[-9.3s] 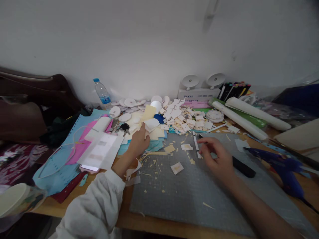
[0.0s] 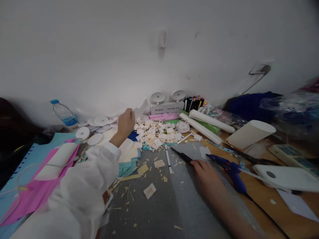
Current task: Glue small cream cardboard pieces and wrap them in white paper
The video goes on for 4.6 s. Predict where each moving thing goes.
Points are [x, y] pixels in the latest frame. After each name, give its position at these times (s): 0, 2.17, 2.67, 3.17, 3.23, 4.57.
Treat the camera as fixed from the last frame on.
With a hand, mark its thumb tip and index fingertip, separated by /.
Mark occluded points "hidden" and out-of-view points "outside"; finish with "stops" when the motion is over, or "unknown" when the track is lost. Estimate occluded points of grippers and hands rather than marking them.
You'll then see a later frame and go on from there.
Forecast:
black utility knife: [186, 159] [222, 238] [229, 235] outside outside hidden
torn white paper with handwriting: [142, 108] outside stops
left hand: [133, 114]/[134, 114] outside [156, 181]/[158, 189] [144, 153]/[147, 148] [142, 154]/[146, 148] outside
right hand: [202, 171]/[191, 163] outside/[209, 210] [236, 228]/[220, 212] unknown

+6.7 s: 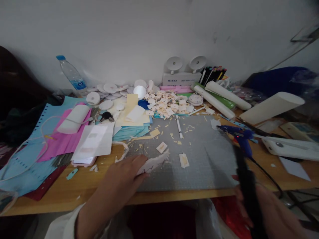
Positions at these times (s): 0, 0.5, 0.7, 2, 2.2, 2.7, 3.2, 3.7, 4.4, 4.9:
black utility knife: [248, 189] [203, 182] [199, 177] [200, 189] [193, 188] [185, 180] [184, 179] [183, 182] [180, 185] [179, 186]
torn white paper with handwriting: [151, 163] [139, 178] [137, 178] [167, 169] [166, 171] stops
left hand: [144, 172]/[146, 169] [139, 173]/[139, 164] [135, 173]/[138, 165] [158, 174]/[158, 178] [158, 174]/[157, 179] [157, 178]/[158, 182] [157, 178]/[157, 181] stops
right hand: [241, 185]/[227, 191] [205, 168]/[188, 164] [200, 164]/[186, 161] [203, 201]/[194, 184] [194, 202]/[187, 186] [187, 194]/[182, 185] [186, 192]/[183, 189] [187, 195]/[182, 194] [184, 198]/[180, 198] [187, 199]/[182, 198]

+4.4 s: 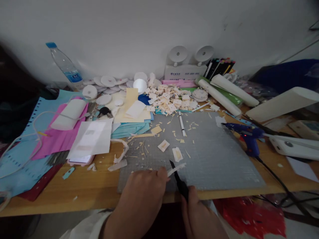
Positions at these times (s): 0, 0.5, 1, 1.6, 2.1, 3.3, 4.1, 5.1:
black utility knife: [181, 185] [181, 186] [180, 187] [220, 192] [206, 188] [232, 189] [233, 182] [208, 175]
torn white paper with handwriting: [170, 172] [169, 172] [170, 171] [142, 177] [149, 190] [111, 111] [115, 115] [115, 115]
narrow ragged white paper strip: hidden hidden hidden hidden hidden [209, 168] [215, 166] [175, 152]
small cream cardboard piece on white backing: [177, 154] [177, 154] [177, 154] [177, 154] [177, 154] [177, 154] [184, 158] [182, 142]
left hand: [160, 179]/[159, 184] [161, 178]/[159, 182] [162, 178]/[161, 182] [148, 162]/[140, 171] [160, 177]/[149, 183] [111, 108]/[100, 98] [185, 163]/[183, 154] [176, 152]/[173, 154]
right hand: [187, 199]/[182, 198] [189, 200]/[184, 198] [190, 201]/[184, 192] [206, 196]/[204, 182] [182, 178]/[189, 174] [210, 180]/[213, 175] [216, 177]/[219, 174] [195, 170]/[197, 167]

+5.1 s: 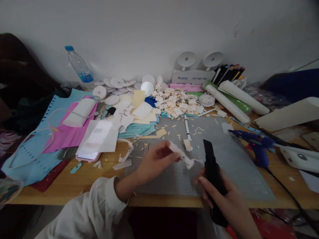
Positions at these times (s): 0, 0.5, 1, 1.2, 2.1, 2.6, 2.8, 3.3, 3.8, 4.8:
black utility knife: [214, 181] [204, 176] [188, 181] [187, 180] [185, 181] [221, 150] [210, 142] [217, 143] stops
narrow ragged white paper strip: [181, 155] [176, 159] [173, 161] [173, 161] [174, 159] [158, 149] [152, 145] [138, 136] stops
tiny white paper cutout: hidden hidden hidden hidden [177, 160] [177, 160] [177, 160] [179, 162] [178, 143] [175, 134]
left hand: [182, 156]/[178, 157] [171, 162]/[176, 161] [171, 163]/[172, 164] [171, 162]/[172, 166] [170, 159]/[172, 164] [142, 136]/[145, 135] [139, 137]/[145, 133] [170, 150]/[177, 146] [168, 149]/[173, 145] [169, 151]/[167, 147]
right hand: [200, 175]/[202, 172] [203, 186]/[203, 171] [193, 196]/[194, 170] [192, 196]/[193, 170] [192, 198]/[189, 171] [216, 153]/[219, 139] [216, 148]/[215, 139] [184, 172]/[180, 160] [176, 147]/[177, 141] [175, 140]/[177, 135]

